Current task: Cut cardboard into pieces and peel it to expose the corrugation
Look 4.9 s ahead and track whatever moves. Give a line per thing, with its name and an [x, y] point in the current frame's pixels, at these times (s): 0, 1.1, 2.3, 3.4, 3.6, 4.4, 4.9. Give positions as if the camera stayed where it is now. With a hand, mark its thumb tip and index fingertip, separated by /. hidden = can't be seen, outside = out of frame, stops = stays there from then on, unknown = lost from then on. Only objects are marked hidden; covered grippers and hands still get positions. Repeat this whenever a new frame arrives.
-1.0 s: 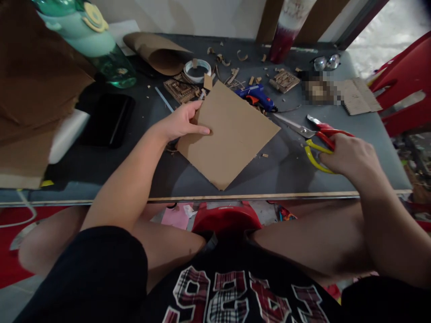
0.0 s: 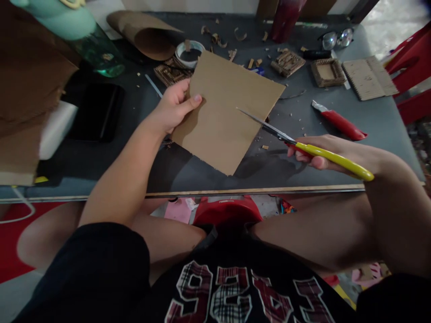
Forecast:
yellow and red scissors: [296, 144] [279, 138] [287, 146] [314, 110] [314, 115] [310, 98] [358, 91]
large cardboard sheet: [226, 110] [213, 106] [222, 110] [237, 82] [238, 90] [259, 128] [212, 40]
left hand: [207, 99]/[207, 80] [191, 81]/[198, 81] [198, 84]/[200, 88] [217, 103]/[214, 89] [220, 120]/[231, 114] [225, 133]/[227, 118] [189, 77]/[177, 79]
right hand: [310, 163]/[289, 159] [270, 151]/[280, 154] [287, 162]/[288, 163] [274, 127]/[287, 130] [270, 133]/[289, 130] [290, 123]/[303, 120] [363, 95]/[330, 117]

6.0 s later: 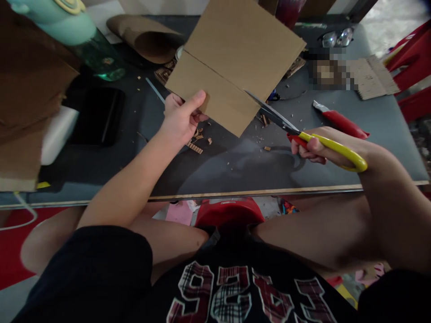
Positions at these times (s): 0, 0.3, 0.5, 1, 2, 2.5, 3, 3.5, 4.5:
yellow and red scissors: [299, 134] [298, 134] [299, 135] [298, 136] [298, 144] [296, 146] [295, 145] [295, 145] [292, 147]
large cardboard sheet: [236, 61] [239, 61] [240, 62] [242, 56] [245, 60] [241, 60] [237, 68] [230, 80] [225, 90]
left hand: [206, 93]/[196, 94] [205, 92]/[185, 99] [206, 92]/[192, 93] [209, 90]/[197, 95] [209, 92]/[202, 95] [211, 93]/[205, 94] [211, 95]/[205, 96] [212, 96]/[204, 96] [214, 100]/[208, 95]
right hand: [306, 142]/[297, 157] [314, 148]/[288, 154] [314, 149]/[290, 155] [308, 152]/[291, 156] [309, 159]/[291, 164] [301, 160]/[294, 167] [294, 158]/[299, 166] [292, 157]/[302, 165] [287, 156]/[300, 168]

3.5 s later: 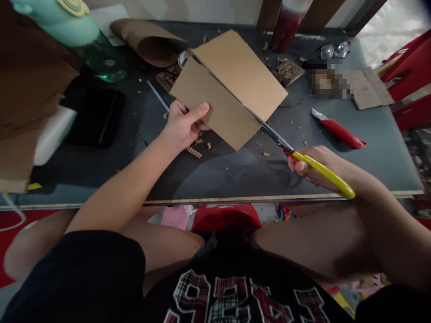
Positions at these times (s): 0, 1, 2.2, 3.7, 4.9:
yellow and red scissors: [293, 153] [290, 154] [289, 156] [292, 167] [294, 167]
large cardboard sheet: [230, 87] [226, 96] [228, 104] [239, 134] [250, 127]
left hand: [213, 102]/[204, 101] [214, 106]/[209, 101] [219, 117]/[214, 108] [216, 123]/[214, 120] [222, 114]/[223, 121]
right hand: [290, 164]/[300, 172] [285, 164]/[298, 175] [282, 168]/[298, 178] [288, 178]/[308, 183] [288, 180]/[310, 184]

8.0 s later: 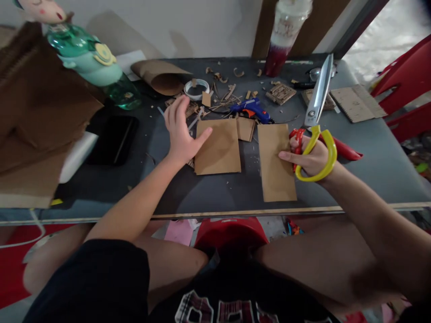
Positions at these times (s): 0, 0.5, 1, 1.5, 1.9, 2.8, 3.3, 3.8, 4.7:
yellow and red scissors: [312, 126] [283, 140] [307, 143] [299, 136] [286, 163] [279, 166] [279, 167] [279, 165] [279, 173]
large cardboard sheet: [218, 146] [209, 144] stops
narrow cardboard strip: [276, 162] [253, 178] [258, 147] [224, 111] [234, 120] [237, 133] [238, 130] [238, 131] [240, 139]
left hand: [213, 135]/[194, 103] [237, 166]/[243, 153] [235, 166]/[243, 140] [215, 128]/[215, 119] [219, 133]/[219, 133] [227, 152]/[226, 147] [224, 147]/[220, 136] [226, 149]/[223, 139] [229, 160]/[227, 155]
right hand: [270, 158]/[292, 153] [247, 172]/[271, 164] [259, 156]/[280, 155] [304, 151]/[288, 156] [287, 182]/[291, 182] [281, 184]/[280, 182] [285, 188]/[275, 180] [286, 186]/[276, 181] [274, 187]/[294, 190]

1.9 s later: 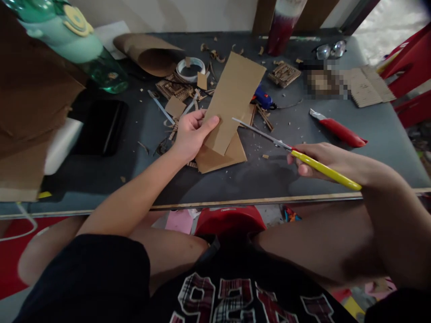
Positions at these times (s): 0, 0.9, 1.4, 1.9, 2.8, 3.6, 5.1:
yellow and red scissors: [290, 149] [282, 152] [282, 153] [283, 151] [282, 160] [284, 149] [283, 151]
narrow cardboard strip: [234, 101] [237, 115] [239, 113] [238, 114] [241, 122] [237, 120] [235, 117]
left hand: [218, 116]/[218, 117] [227, 137]/[225, 132] [223, 132]/[218, 120] [226, 134]/[222, 123] [229, 145]/[227, 142] [233, 140]/[232, 139] [229, 127]/[230, 135]
right hand: [292, 168]/[293, 169] [285, 170]/[282, 170] [290, 175]/[277, 167] [291, 172]/[278, 168] [277, 174]/[296, 178] [292, 169]/[286, 171] [293, 170]/[288, 172]

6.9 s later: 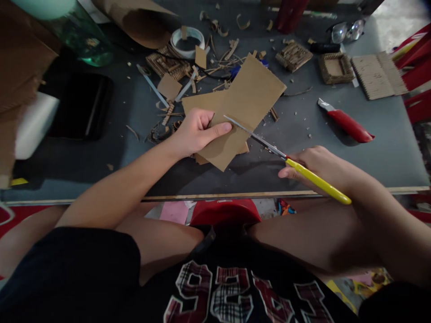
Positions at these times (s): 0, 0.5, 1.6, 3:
yellow and red scissors: [283, 157] [282, 157] [276, 155] [314, 123]
narrow cardboard strip: [244, 109] [248, 113] [251, 116] [262, 107]
left hand: [234, 127]/[226, 133] [237, 131]/[233, 138] [242, 133]/[233, 141] [265, 133]/[257, 93]
right hand: [279, 168]/[301, 177] [272, 170]/[295, 178] [256, 171]/[291, 176] [304, 123]/[306, 156]

